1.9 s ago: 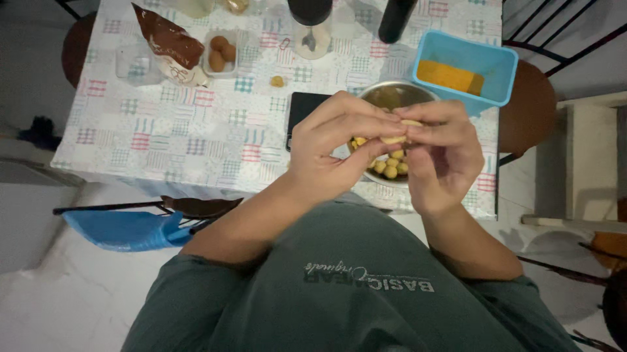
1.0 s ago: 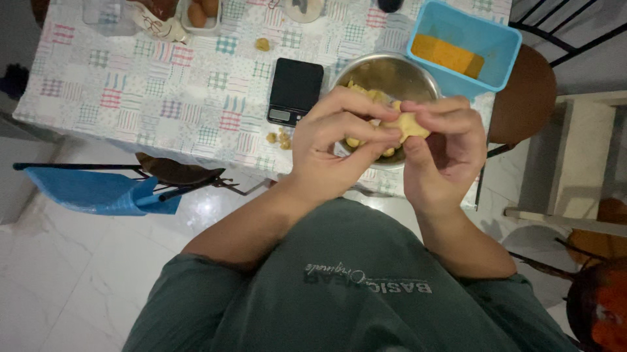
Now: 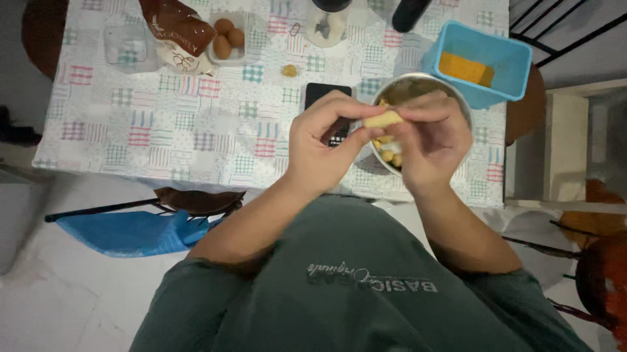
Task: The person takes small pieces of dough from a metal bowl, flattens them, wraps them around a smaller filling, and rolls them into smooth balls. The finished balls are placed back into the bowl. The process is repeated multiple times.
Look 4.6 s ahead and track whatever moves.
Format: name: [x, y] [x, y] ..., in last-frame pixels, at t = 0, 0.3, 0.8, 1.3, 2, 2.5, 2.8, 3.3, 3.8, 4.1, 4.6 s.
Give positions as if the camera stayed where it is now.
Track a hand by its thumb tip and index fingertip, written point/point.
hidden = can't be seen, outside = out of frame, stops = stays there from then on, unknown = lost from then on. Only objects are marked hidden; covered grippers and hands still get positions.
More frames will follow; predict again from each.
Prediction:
yellow dough ball: [383, 119] [364, 125] hidden hidden hidden hidden hidden hidden hidden hidden hidden
left hand: [377, 131]/[381, 111] [367, 138]/[365, 115] [327, 91]/[345, 76] [309, 88]/[331, 31] [297, 44]/outside [337, 52]/outside [332, 77]/[395, 45] [316, 70]/[377, 25] [353, 62]/[415, 22] [345, 89]/[384, 49] [335, 93]/[362, 51]
right hand: [394, 117]/[406, 110] [376, 87]/[372, 68] [304, 140]/[283, 104] [297, 115]/[263, 63] [346, 183]/[294, 94] [386, 182]/[347, 100] [407, 141]/[357, 66] [373, 177]/[325, 96] [375, 203]/[334, 121] [375, 136]/[346, 67] [385, 135]/[356, 42]

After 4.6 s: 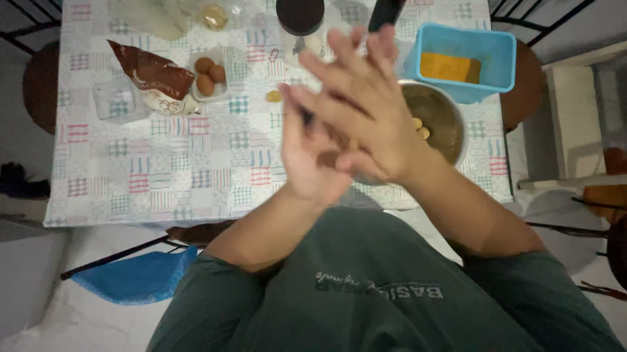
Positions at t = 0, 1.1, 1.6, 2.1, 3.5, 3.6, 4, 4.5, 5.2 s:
yellow dough ball: hidden hidden [354, 127] hidden hidden [383, 168] [406, 159] [401, 163] [400, 151]
left hand: [292, 125]/[313, 79] [314, 97]/[352, 48] [340, 105]/[359, 72] [301, 90]/[344, 55] [327, 127]/[339, 98] [317, 131]/[333, 108] [325, 160]/[328, 138] [391, 175]/[391, 157] [385, 160]/[392, 152]
right hand: [324, 166]/[284, 83] [324, 238]/[276, 139] [430, 142]/[415, 87] [334, 178]/[321, 142] [368, 175]/[359, 149] [378, 178]/[379, 150] [407, 166]/[400, 144] [402, 179]/[408, 147] [392, 161]/[394, 137]

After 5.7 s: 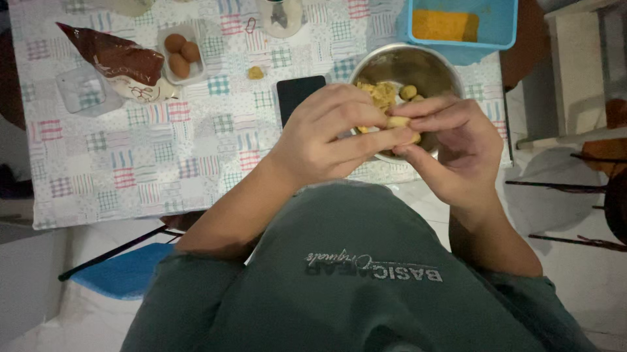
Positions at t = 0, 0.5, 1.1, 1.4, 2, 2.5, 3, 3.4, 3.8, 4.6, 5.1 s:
yellow dough ball: [403, 130] [410, 123] [430, 114] [434, 98] hidden hidden hidden hidden hidden hidden hidden
large lump of yellow dough: [376, 95] [376, 95] [376, 95] [376, 95] [376, 95] [376, 95] [376, 95] [376, 95] [376, 95] [376, 95] [370, 83]
left hand: [395, 146]/[409, 138] [404, 144]/[400, 114] [420, 127]/[430, 99] [418, 107]/[415, 82] [368, 72]/[411, 35] [310, 135]/[383, 52] [351, 113]/[373, 68] [317, 115]/[348, 63] [277, 112]/[263, 69] [317, 96]/[320, 84] [360, 118]/[343, 82]
right hand: [397, 148]/[420, 123] [409, 145]/[442, 114] [414, 119]/[449, 114] [420, 131]/[456, 90] [412, 162]/[399, 127] [398, 210]/[337, 160] [379, 167]/[323, 120] [336, 175]/[300, 145] [320, 129]/[304, 111] [389, 120]/[392, 120] [364, 128]/[364, 76]

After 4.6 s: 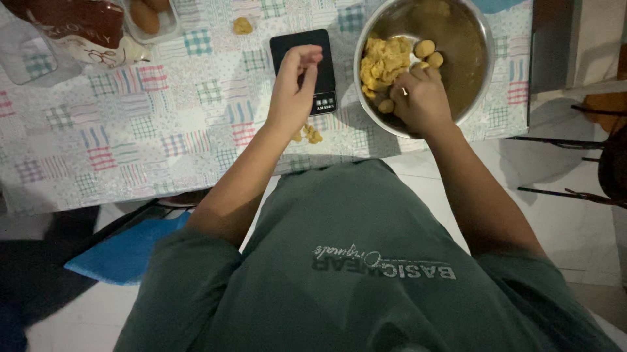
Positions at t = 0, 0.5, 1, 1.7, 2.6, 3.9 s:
large lump of yellow dough: [384, 63] [388, 64] [389, 59] [385, 53] [394, 32] [341, 54]
left hand: [315, 66]/[319, 52] [364, 91]/[347, 47] [358, 88]/[350, 40] [357, 86]/[350, 36] [362, 74]/[352, 36] [265, 81]/[264, 80]
right hand: [395, 92]/[399, 91] [366, 98]/[370, 38] [374, 76]/[375, 33] [370, 78]/[379, 33] [385, 52]/[403, 4] [261, 90]/[250, 66]

